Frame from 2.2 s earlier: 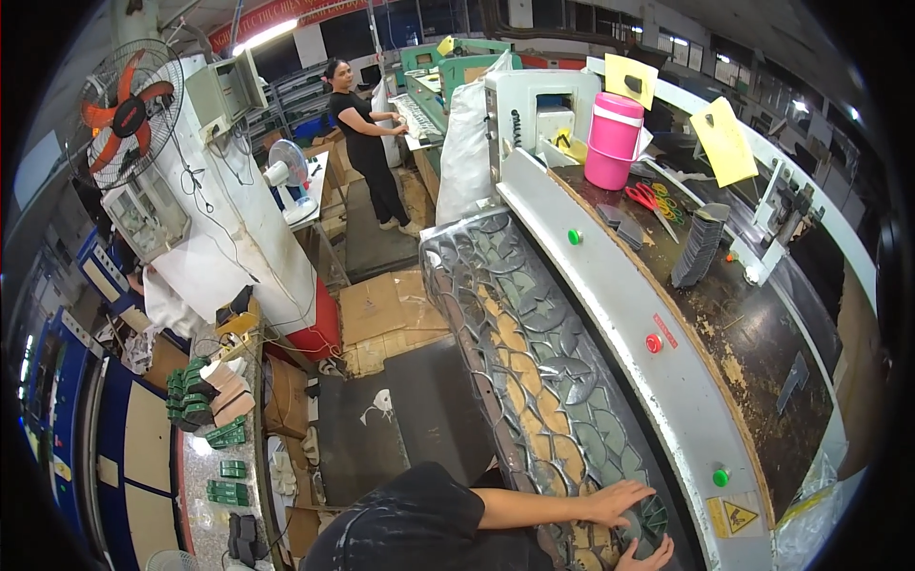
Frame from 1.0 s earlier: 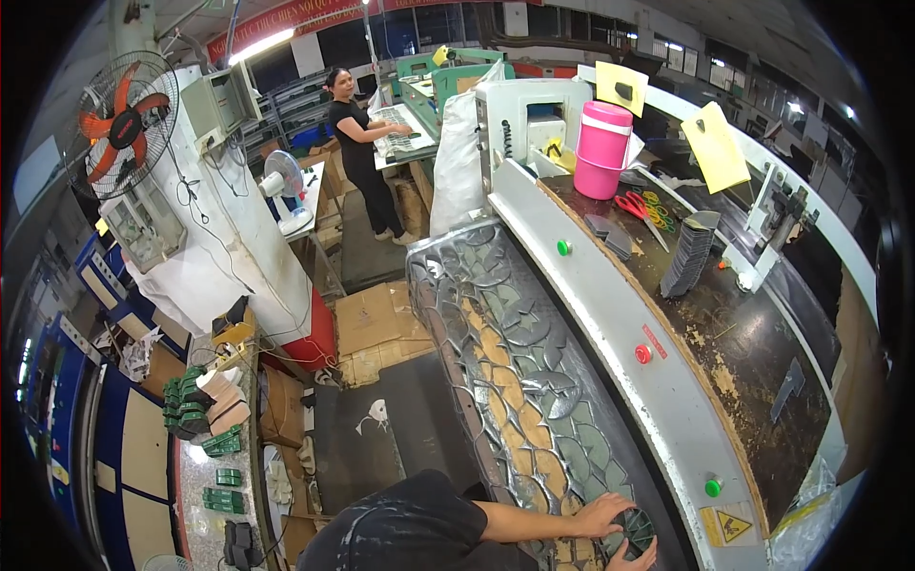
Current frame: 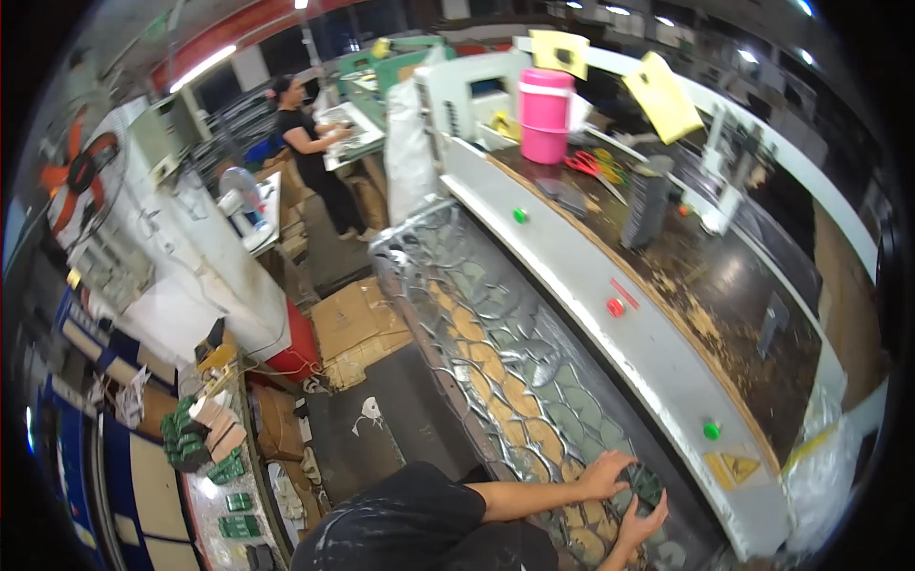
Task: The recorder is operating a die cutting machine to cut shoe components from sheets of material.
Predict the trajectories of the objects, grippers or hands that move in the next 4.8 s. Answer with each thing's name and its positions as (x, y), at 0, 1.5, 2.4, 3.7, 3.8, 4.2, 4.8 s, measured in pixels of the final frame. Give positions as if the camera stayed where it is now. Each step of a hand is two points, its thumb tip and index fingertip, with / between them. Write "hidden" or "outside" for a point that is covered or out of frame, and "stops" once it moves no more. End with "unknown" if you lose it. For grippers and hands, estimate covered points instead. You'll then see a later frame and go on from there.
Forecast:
green metal cutting die: (643, 485) (646, 482) hidden (675, 476) (675, 476) (631, 479) (607, 520)
sliding cutting bed with perforated grey sheet: (526, 385) (526, 385) (581, 423) (550, 426) (529, 403) stops
left hand: (625, 485)/(637, 458) (619, 484)/(627, 458) (696, 437)/(680, 433) (572, 482)/(566, 464) (594, 481)/(599, 451) (595, 504)/(611, 462) (613, 514)/(613, 508)
right hand: (638, 497)/(665, 489) (630, 498)/(658, 492) (587, 520)/(603, 515) (586, 539)/(598, 542) (609, 517)/(619, 518) (606, 494)/(632, 480) (596, 534)/(607, 536)

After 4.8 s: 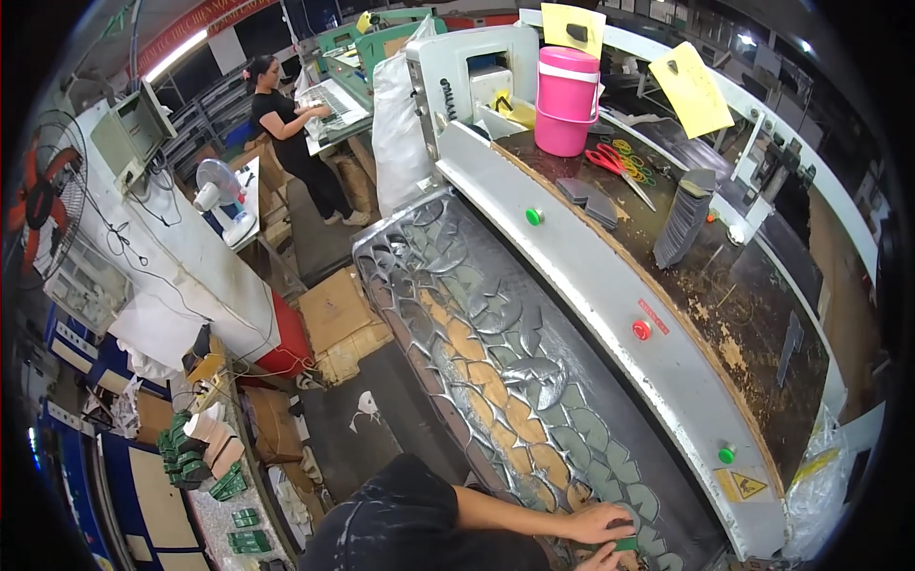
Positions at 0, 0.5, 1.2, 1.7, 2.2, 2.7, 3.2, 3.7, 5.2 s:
green metal cutting die: (623, 538) (659, 535) (675, 531) stops
left hand: (628, 531)/(627, 523) (619, 431)/(620, 406) (654, 529)/(672, 499) (657, 527)/(671, 497) (657, 524)/(670, 494) (655, 528)/(670, 499) (654, 527)/(672, 500) (656, 528)/(672, 501) (658, 529)/(653, 523)
right hand: (608, 543)/(617, 542) (662, 539)/(663, 541) (662, 536)/(678, 534) (667, 535)/(692, 525) (666, 532)/(689, 523) (665, 533)/(682, 531) stops

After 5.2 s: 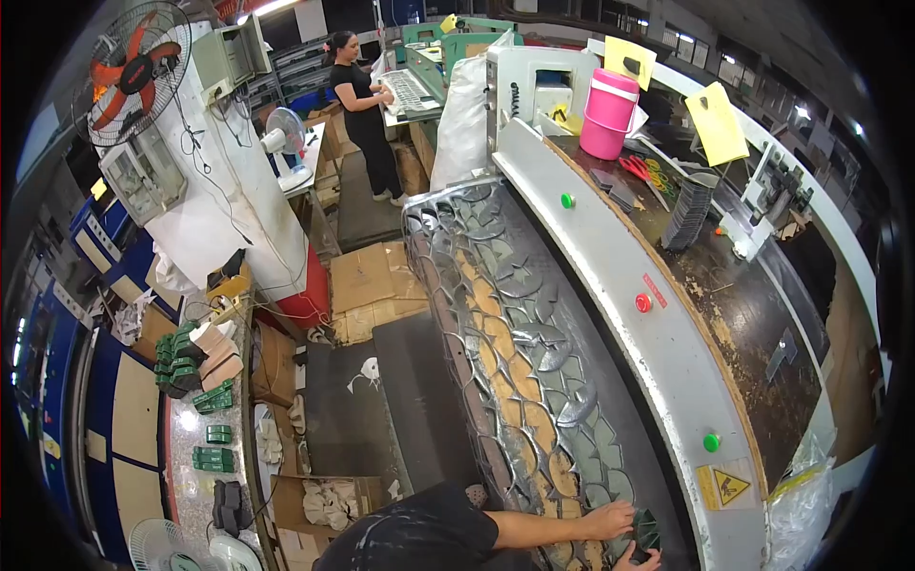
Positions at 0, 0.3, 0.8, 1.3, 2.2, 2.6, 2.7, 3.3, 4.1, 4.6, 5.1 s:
left hand: (628, 532)/(624, 526) (629, 531)/(626, 525) (627, 531)/(629, 524) (626, 531)/(630, 523) (626, 527)/(646, 499) stops

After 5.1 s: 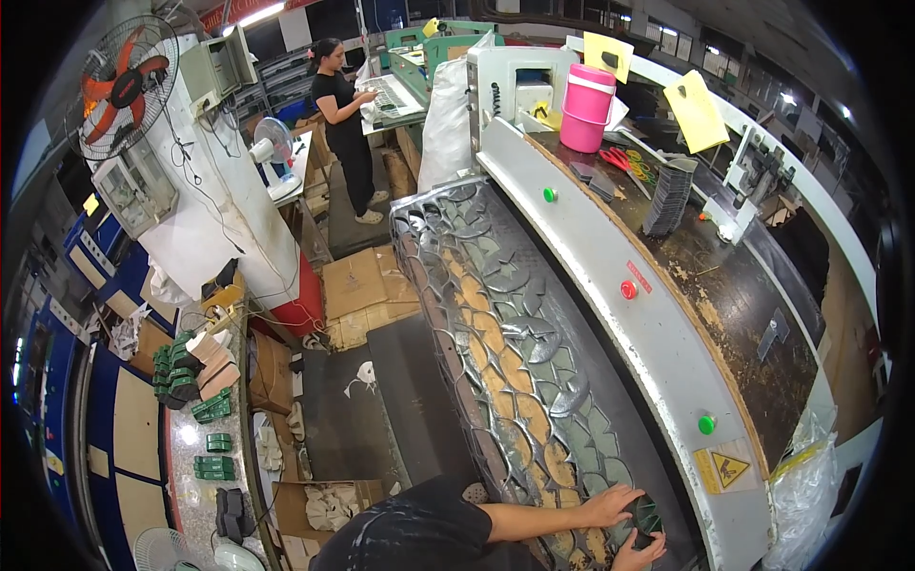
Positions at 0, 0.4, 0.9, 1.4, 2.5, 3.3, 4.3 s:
green metal cutting die: (645, 514) (641, 516) (644, 517) (644, 521) (636, 517) (635, 517) (685, 500)
sliding cutting bed with perforated grey sheet: (536, 375) (536, 375) (536, 375) (536, 375) (536, 375) (536, 375) (595, 438)
left hand: (629, 514)/(645, 489) (637, 462)/(642, 451) unknown
right hand: (637, 526)/(655, 530) (636, 528)/(652, 532) (639, 529)/(654, 532) (637, 535)/(654, 537) (626, 532)/(639, 536) (623, 532)/(637, 536) (570, 551)/(583, 547)

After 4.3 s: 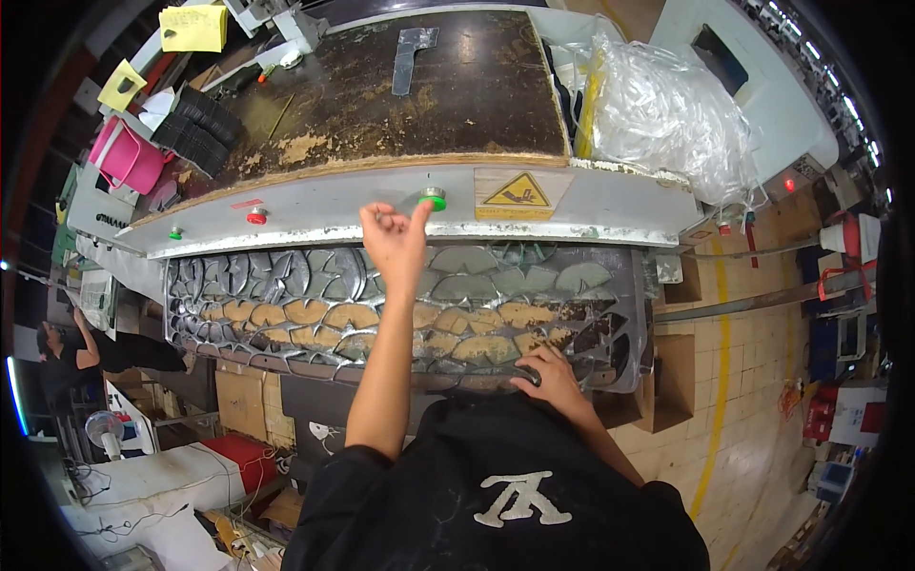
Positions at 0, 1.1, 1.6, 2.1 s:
green metal cutting die: (525, 254) hidden (508, 301) (559, 357)
sliding cutting bed with perforated grey sheet: (400, 307) (394, 302) (398, 339) (398, 339)
left hand: (428, 207)/(399, 209) (482, 364)/(468, 349) (491, 312)/(486, 282) (546, 360)/(542, 340)
right hand: (515, 381)/(521, 365) (520, 377)/(536, 350) (512, 313)/(514, 283) (545, 366)/(550, 344)

